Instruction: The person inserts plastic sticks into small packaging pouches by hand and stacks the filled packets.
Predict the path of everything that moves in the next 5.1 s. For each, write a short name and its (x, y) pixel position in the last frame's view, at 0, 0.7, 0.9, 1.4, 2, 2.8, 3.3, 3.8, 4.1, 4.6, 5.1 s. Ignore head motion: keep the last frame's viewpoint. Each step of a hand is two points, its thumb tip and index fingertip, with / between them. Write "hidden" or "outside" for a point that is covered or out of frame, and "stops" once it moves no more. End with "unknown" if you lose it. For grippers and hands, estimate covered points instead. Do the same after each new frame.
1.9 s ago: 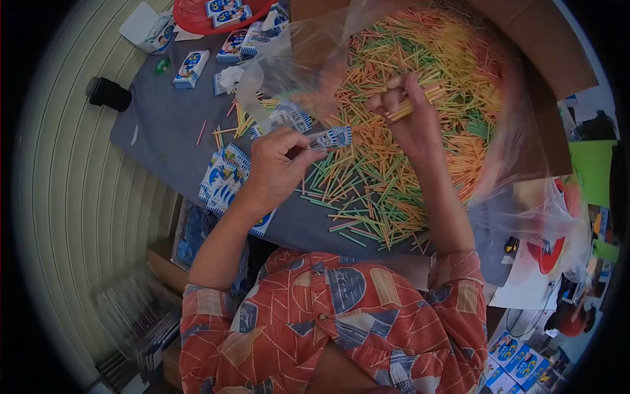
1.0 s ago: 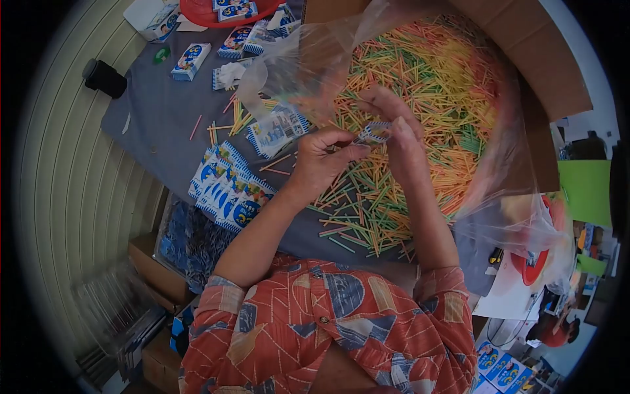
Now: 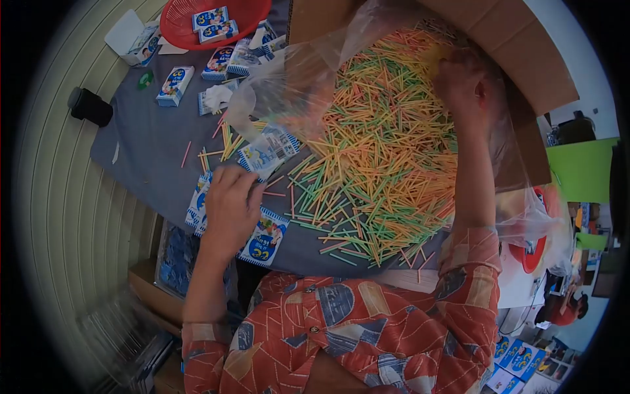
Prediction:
blue and white pouch: hidden (273, 143) (277, 140) (276, 141) (272, 142) (275, 145) (297, 135) (351, 153) (369, 155) (359, 168) (349, 206)
bunch of yellow sticks: hidden (451, 54) (420, 82) (424, 97) (440, 97) (397, 119) (368, 113) (390, 132) (413, 140) hidden hidden
left hand: (261, 189)/(255, 177) (274, 170)/(274, 157) (272, 166)/(272, 157) (275, 157)/(274, 158) (270, 161)/(271, 153) (275, 154)/(269, 153) (303, 157)/(296, 146) (363, 159)/(362, 147) (378, 143)/(382, 136) (357, 173)/(361, 162) (343, 227)/(341, 202)
right hand: (444, 74)/(446, 61) (444, 61)/(446, 56) (413, 88)/(414, 84) (417, 86)/(427, 100) (451, 88)/(426, 97) (385, 97)/(360, 114) (361, 84)/(327, 92) (365, 129)/(334, 127) (394, 104)/(357, 94) (375, 142)/(327, 133) (341, 227)/(338, 206)

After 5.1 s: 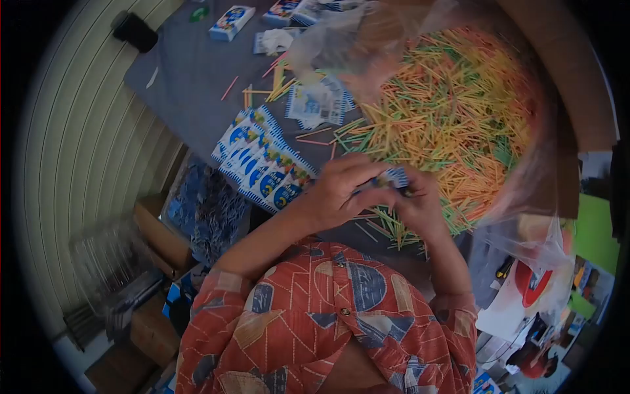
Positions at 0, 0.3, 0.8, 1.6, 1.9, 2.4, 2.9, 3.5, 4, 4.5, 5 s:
blue and white pouch: (384, 180) (288, 192) (291, 198) (291, 198) (291, 198) (291, 198) (291, 198) (291, 198) (291, 198) (291, 198) hidden
blue and white pouch: hidden hidden hidden (329, 96) (330, 89) (323, 98) (328, 100) (399, 152) (422, 139) (410, 147) (309, 191)
bunch of yellow sticks: hidden hidden hidden (519, 75) (480, 113) (473, 108) (467, 125) (460, 153) (456, 149) hidden hidden
left hand: (386, 195)/(392, 167) (291, 191)/(304, 164) (313, 128)/(322, 110) (322, 116)/(322, 107) (325, 102)/(321, 101) (318, 112)/(317, 106) (315, 114)/(313, 106) (401, 168)/(401, 154) (416, 144)/(419, 133) (395, 139)/(403, 138) (305, 204)/(310, 181)
right hand: (378, 196)/(381, 173) (385, 169)/(386, 151) (519, 76)/(521, 72) (509, 75)/(506, 82) (471, 90)/(469, 91) (470, 96)/(458, 90) (483, 108)/(453, 104) (470, 130)/(424, 126) (497, 124)/(440, 84) (462, 150)/(482, 117) (347, 207)/(341, 188)

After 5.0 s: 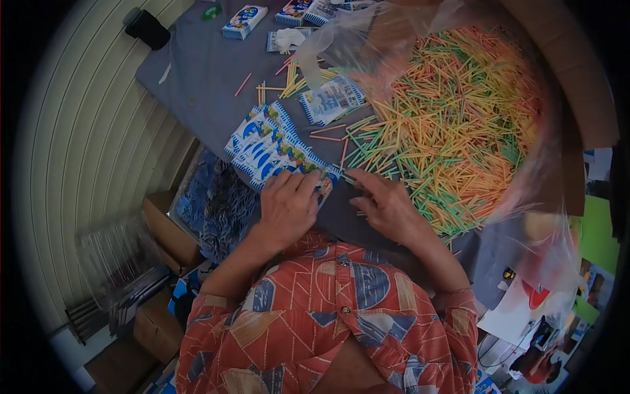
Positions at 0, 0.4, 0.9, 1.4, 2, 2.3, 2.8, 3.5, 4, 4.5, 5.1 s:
blue and white pouch: (321, 185) (306, 179) (297, 177) (285, 178) hidden hidden hidden hidden hidden hidden hidden
stack of filled blue and white packets: (272, 153) (272, 153) (266, 158) (260, 170) (204, 159) (246, 149) (247, 151) (242, 145) (246, 147) (244, 147) (254, 147)
left hand: (317, 199)/(323, 175) (269, 143)/(239, 107) (275, 164)/(252, 143) (266, 189)/(252, 156) (225, 191)/(202, 115) (247, 169)/(236, 110) (244, 186)/(241, 122) (265, 169)/(216, 110) (265, 173)/(222, 114) (256, 171)/(214, 106) (256, 174)/(225, 99)
right hand: (358, 202)/(353, 182) (321, 206)/(322, 189) (293, 189)/(305, 178) (280, 190)/(293, 163) (239, 194)/(238, 108) (267, 179)/(260, 112) (261, 178)/(262, 119) (261, 178)/(260, 134) (266, 174)/(250, 137) (255, 179)/(263, 100) (262, 166)/(267, 122)

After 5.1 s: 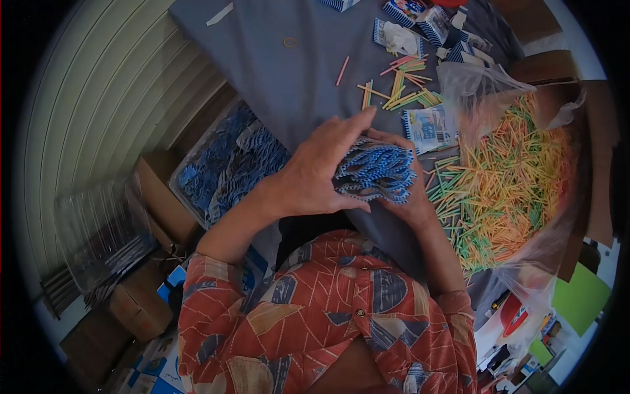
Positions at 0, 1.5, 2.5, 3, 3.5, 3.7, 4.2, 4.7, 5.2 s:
stack of filled blue and white packets: (374, 170) (212, 193) (216, 184) hidden hidden hidden hidden hidden hidden
bunch of yellow sticks: hidden hidden hidden hidden hidden hidden hidden (564, 199) (537, 209)
left hand: (369, 203)/(368, 102) (216, 203)/(209, 197) (204, 181)/(204, 178) (400, 29)/(396, 13) (404, 39)/(402, 32) (413, 41)/(417, 27) (436, 171)/(448, 165) (442, 155)/(448, 141) (433, 152)/(438, 144)
right hand: (358, 185)/(380, 137) (308, 232)/(292, 220) (336, 231)/(323, 217) (419, 230)/(419, 217) (550, 217)/(554, 206) (562, 217)/(570, 208) (553, 210)/(562, 198) (560, 212)/(570, 203) (532, 201)/(529, 204)

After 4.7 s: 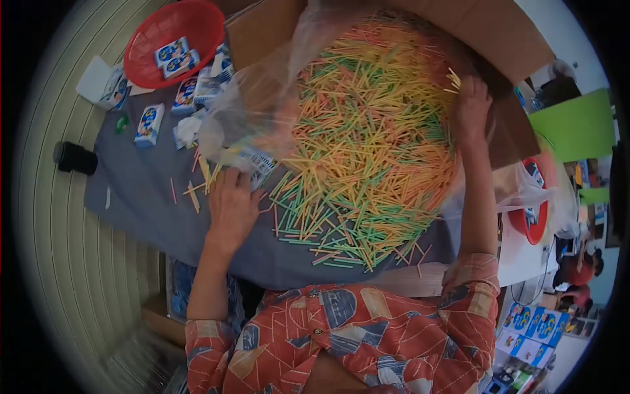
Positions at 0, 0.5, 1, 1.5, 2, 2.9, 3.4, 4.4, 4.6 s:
blue and white pouch: (252, 165) (253, 176) (259, 181) (295, 220) (331, 252) (337, 233) (334, 217) (297, 230) (235, 233)
bunch of yellow sticks: (454, 82) (412, 131) (421, 170) (415, 216) (404, 232) (377, 217) (369, 205) hidden hidden
left hand: (257, 191)/(250, 179) (252, 194)/(251, 185) (251, 190)/(250, 182) (284, 215)/(278, 215) (327, 240)/(314, 242) (331, 237)/(320, 233) (333, 220)/(327, 214) (296, 231)/(296, 224) (234, 238)/(229, 225)
right hand: (462, 97)/(463, 77) (399, 131)/(397, 137) (413, 152)/(388, 160) (424, 200)/(372, 201) (425, 213)/(370, 211) (364, 217)/(328, 223) (352, 206)/(321, 214) (315, 221)/(310, 214) (382, 204)/(376, 190)

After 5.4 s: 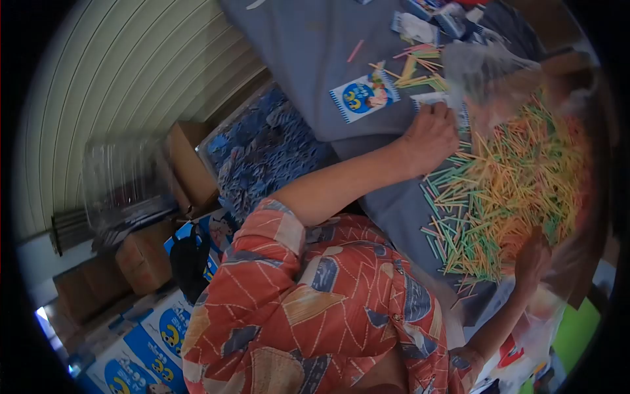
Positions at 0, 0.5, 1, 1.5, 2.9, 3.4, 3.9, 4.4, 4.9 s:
blue and white pouch: (439, 106) (452, 110) (456, 111) (450, 112) (513, 200) (458, 161) (384, 108) stops
bunch of orange sticks: hidden (539, 237) (556, 241) (551, 239) (547, 231) hidden hidden hidden hidden
blue and white pouch: hidden hidden hidden hidden (485, 132) (485, 132) (485, 132) (473, 121) (485, 124)
left hand: (438, 143)/(440, 128) (450, 131)/(446, 118) (450, 135)/(452, 131) (443, 125)/(442, 124) (507, 207)/(510, 198) (452, 153)/(455, 152) (446, 136)/(453, 127) (444, 135)/(443, 131) (454, 126)/(454, 121)
right hand: (532, 239)/(534, 231) (537, 240)/(540, 241) (553, 223)/(548, 221) (568, 240)/(555, 217) (561, 220)/(544, 178) (527, 197)/(540, 188) (519, 250)/(522, 235) (531, 241)/(535, 232) (537, 218)/(544, 214)

